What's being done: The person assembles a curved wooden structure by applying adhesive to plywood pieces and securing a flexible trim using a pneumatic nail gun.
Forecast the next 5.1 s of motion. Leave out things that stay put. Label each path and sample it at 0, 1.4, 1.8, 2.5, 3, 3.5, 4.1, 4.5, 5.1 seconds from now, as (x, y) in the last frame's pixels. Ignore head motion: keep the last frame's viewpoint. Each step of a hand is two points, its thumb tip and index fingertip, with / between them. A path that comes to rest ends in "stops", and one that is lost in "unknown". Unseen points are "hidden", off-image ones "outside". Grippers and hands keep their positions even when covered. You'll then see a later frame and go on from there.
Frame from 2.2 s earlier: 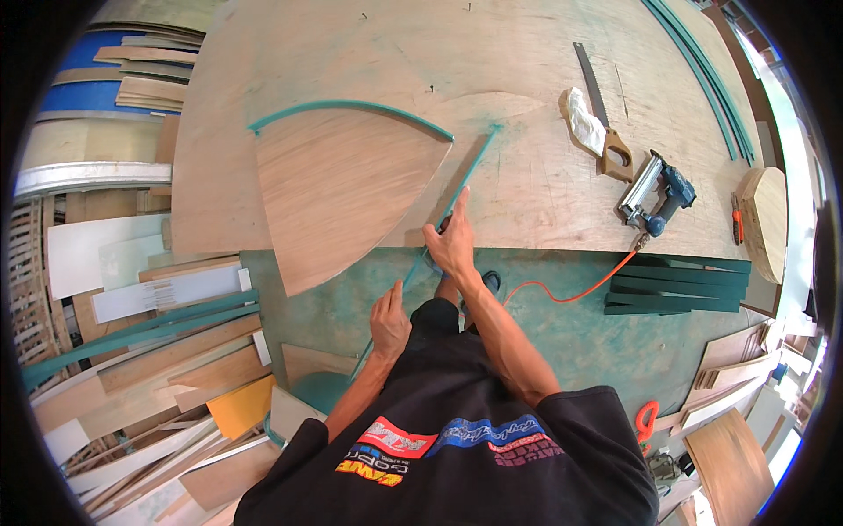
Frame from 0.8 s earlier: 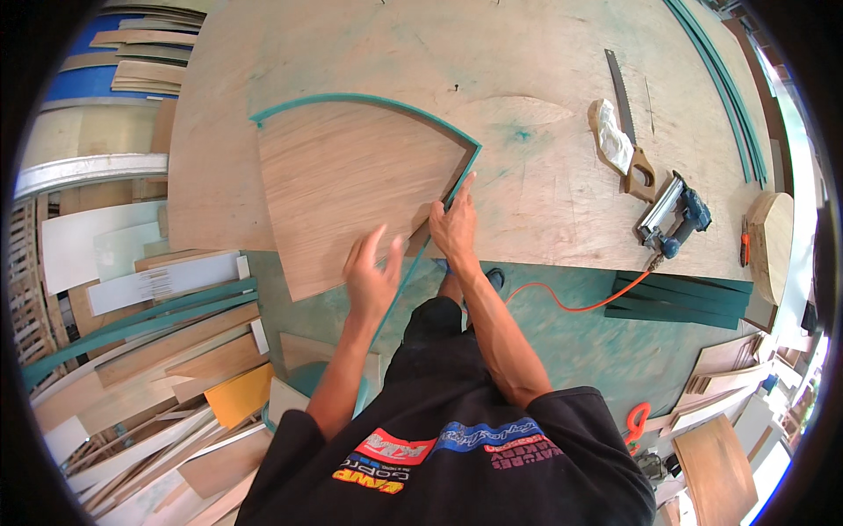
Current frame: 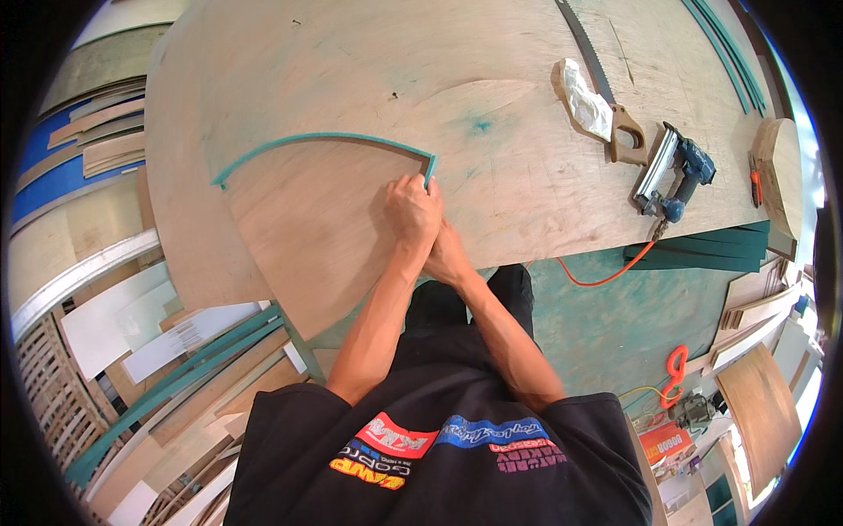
flexible teal trim strip: (427, 181) (401, 263) (402, 261) (404, 259) (404, 257) (403, 254) (406, 249) (401, 255) (415, 195)
blue pneumatic nail gun: (676, 174) (676, 174) (676, 174) (676, 174) (676, 174) (676, 174) (676, 174) (668, 176) (633, 218)
right hand: (407, 240)/(415, 204) (442, 161)/(434, 157) (442, 162)/(434, 157) (443, 160)/(435, 156) (443, 161)/(435, 158) (408, 171)/(401, 162) (423, 167)/(421, 160) (671, 192)/(692, 203) (647, 224)/(643, 225)

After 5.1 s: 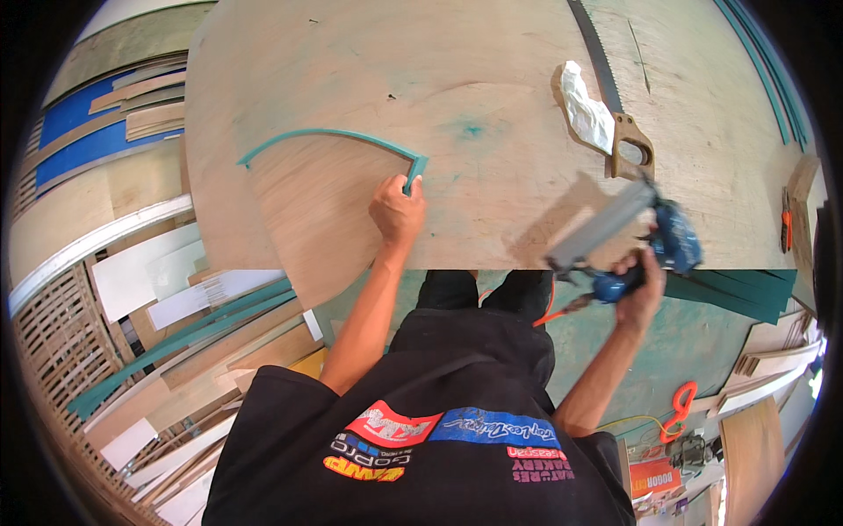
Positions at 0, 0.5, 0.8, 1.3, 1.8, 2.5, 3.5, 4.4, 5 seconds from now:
flexible teal trim strip: (408, 189) (408, 185) (408, 185) (408, 186) (409, 184) (410, 184) (407, 187) (406, 188) (391, 238)
blue pneumatic nail gun: (630, 241) (469, 217) (461, 214) (458, 214) (459, 212) (459, 213) (456, 214) (454, 215) (496, 229)
left hand: (418, 180)/(408, 190) (418, 176)/(404, 192) (416, 178)/(404, 192) (418, 179)/(405, 193) (418, 179)/(405, 193) (419, 177)/(406, 192) (406, 190)/(402, 192) (406, 189)/(400, 195) (399, 222)/(383, 212)
right hand: (643, 250)/(639, 251) (471, 210)/(469, 215) (458, 202)/(455, 213) (454, 200)/(448, 209) (453, 199)/(448, 209) (452, 201)/(452, 211) (456, 199)/(447, 208) (453, 202)/(446, 207) (508, 214)/(493, 219)

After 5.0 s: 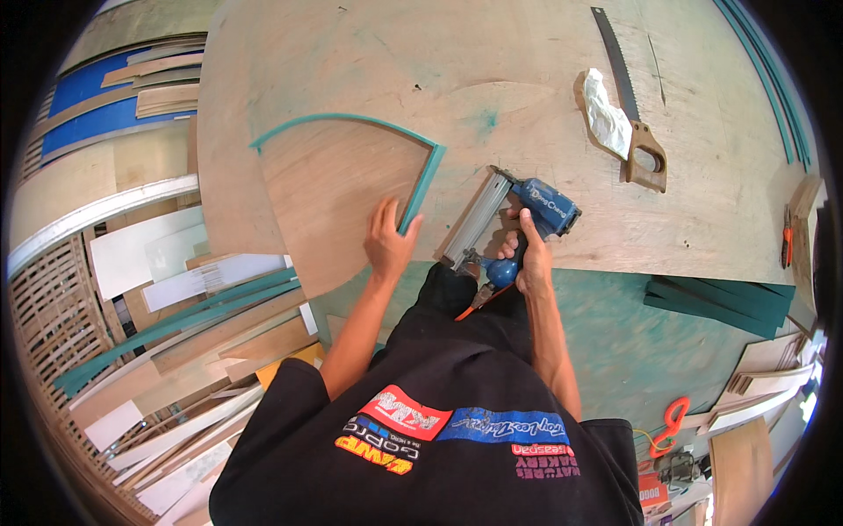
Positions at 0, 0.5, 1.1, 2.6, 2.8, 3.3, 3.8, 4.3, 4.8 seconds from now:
flexible teal trim strip: (404, 227) (394, 245) (396, 253) (388, 263) (382, 262) (381, 255) (392, 254) (423, 221) (445, 263)
curved plywood panel with teal edging: (336, 193) (336, 193) (336, 193) (336, 193) (336, 193) (336, 193) (336, 193) (350, 179) (370, 192)
blue pneumatic nail gun: (511, 225) (465, 218) (466, 212) (447, 241) (441, 245) (438, 245) (473, 256) (465, 138) (511, 184)
left hand: (414, 213)/(397, 202) (401, 239)/(388, 220) (400, 252)/(389, 221) (393, 264)/(384, 230) (380, 273)/(368, 242) (380, 269)/(369, 242) (377, 268)/(364, 248) (308, 253)/(308, 247) (325, 266)/(324, 259)
right hand: (525, 210)/(509, 215) (475, 200)/(462, 209) (480, 189)/(471, 199) (459, 221)/(451, 230) (451, 226)/(443, 235) (450, 229)/(441, 236) (499, 246)/(480, 243) (482, 132)/(470, 115) (527, 176)/(515, 159)

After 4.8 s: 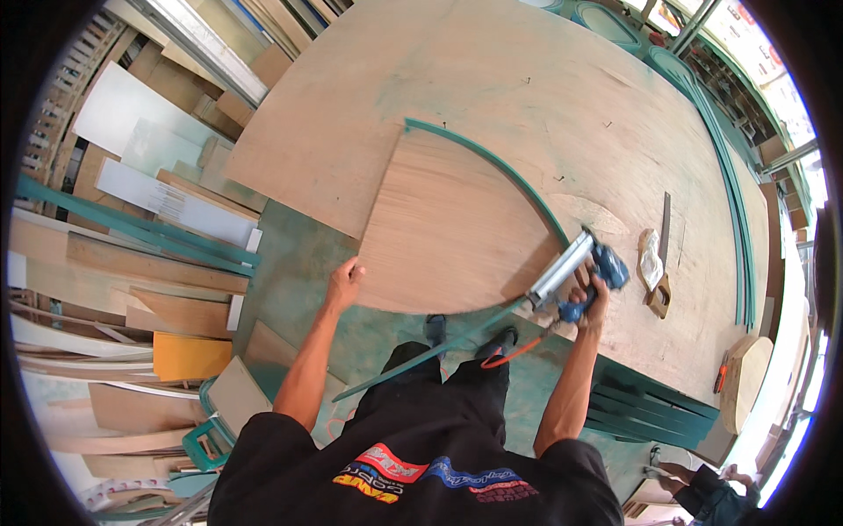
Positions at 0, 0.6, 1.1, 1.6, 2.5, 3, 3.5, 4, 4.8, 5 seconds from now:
flexible teal trim strip: (490, 320) (492, 326) (496, 307) (494, 304) (503, 280) (503, 282) (503, 281) (510, 280) (498, 276) (501, 275)
curved plywood panel with teal edging: (452, 227) (483, 222) (485, 210) (528, 227) stops
blue pneumatic nail gun: (580, 277) (591, 292) (598, 264) (587, 334) (538, 323) (543, 320) (541, 320) (538, 317) (526, 322) (527, 324)
left hand: (362, 269)/(359, 262) (387, 246)/(361, 253) (393, 231)/(370, 238) (482, 303)/(484, 265) (486, 287)/(497, 268) (487, 288)/(498, 270) (488, 287)/(498, 270) (494, 287)/(503, 270) (463, 287)/(473, 257) (464, 284)/(474, 258)
right hand: (597, 276)/(590, 262) (610, 300)/(605, 283) (616, 269)/(612, 254) (605, 337)/(601, 326) (559, 319)/(540, 316) (563, 315)/(545, 314) (560, 315)/(542, 316) (559, 315)/(541, 311) (549, 320)/(531, 316) (548, 322)/(530, 318)

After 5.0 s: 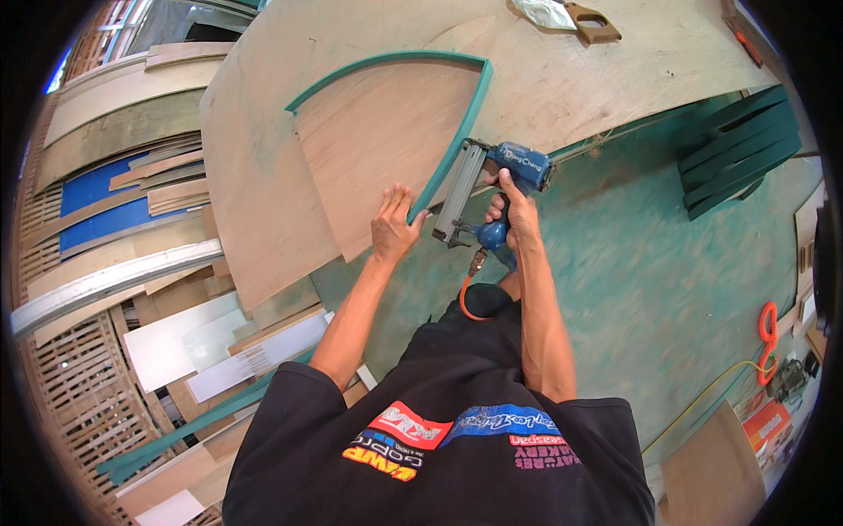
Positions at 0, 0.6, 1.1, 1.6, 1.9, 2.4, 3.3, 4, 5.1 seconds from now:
flexible teal trim strip: (439, 176) (440, 173) (442, 172) (444, 170) (447, 156) (449, 149) (452, 149) (457, 144) (448, 146)
blue pneumatic nail gun: (491, 191) (492, 187) (493, 186) (496, 185) (496, 187) (493, 186) (489, 197) (485, 201) (475, 215)
left hand: (424, 214)/(407, 188) (425, 210)/(412, 185) (425, 209)/(412, 184) (427, 208)/(413, 184) (427, 202)/(413, 177) (410, 224)/(389, 193) (407, 215)/(394, 192) (410, 211)/(396, 188) (416, 194)/(403, 171)
right hand: (505, 170)/(492, 182) (505, 166)/(492, 178) (506, 167)/(493, 177) (507, 166)/(496, 178) (504, 163)/(494, 177) (507, 163)/(494, 177) (501, 177)/(487, 183) (499, 182)/(487, 195) (481, 205)/(470, 205)

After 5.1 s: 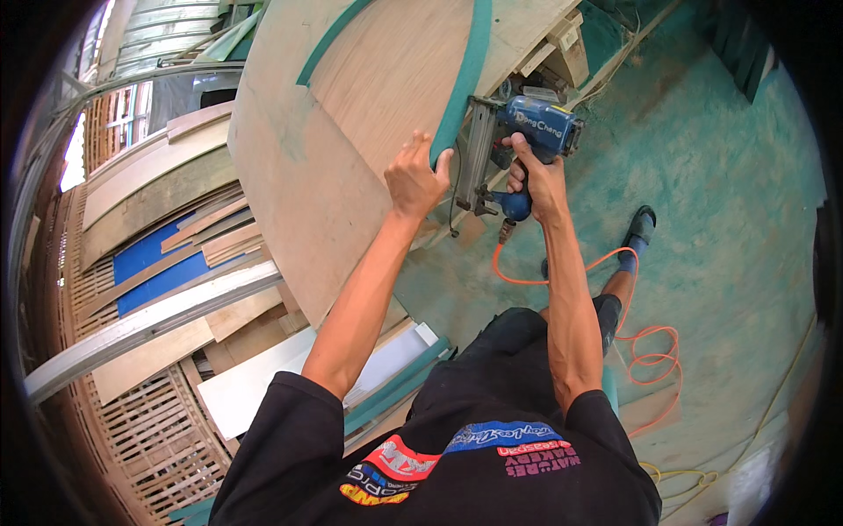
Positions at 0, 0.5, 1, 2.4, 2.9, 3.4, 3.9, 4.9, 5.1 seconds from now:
flexible teal trim strip: (462, 92) (464, 86) (467, 79) (408, 158) (421, 136) (430, 141) (464, 117) (442, 150) (431, 155)
blue pneumatic nail gun: (514, 151) (518, 152) (515, 154) (547, 178) (546, 174) (544, 185) (612, 205) (524, 226) (510, 226)
left hand: (449, 153)/(429, 134) (447, 155)/(425, 136) (447, 153)/(425, 133) (420, 184)/(392, 180) (422, 183)/(395, 168) (429, 198)/(402, 175) (420, 219)/(397, 204) (410, 221)/(395, 199) (403, 216)/(392, 197)
right hand: (516, 136)/(507, 145) (512, 140)/(508, 151) (512, 145)/(506, 154) (557, 181)/(546, 176) (558, 179)/(545, 173) (560, 184)/(543, 182) (630, 195)/(613, 195) (516, 243)/(520, 242) (498, 240)/(504, 235)

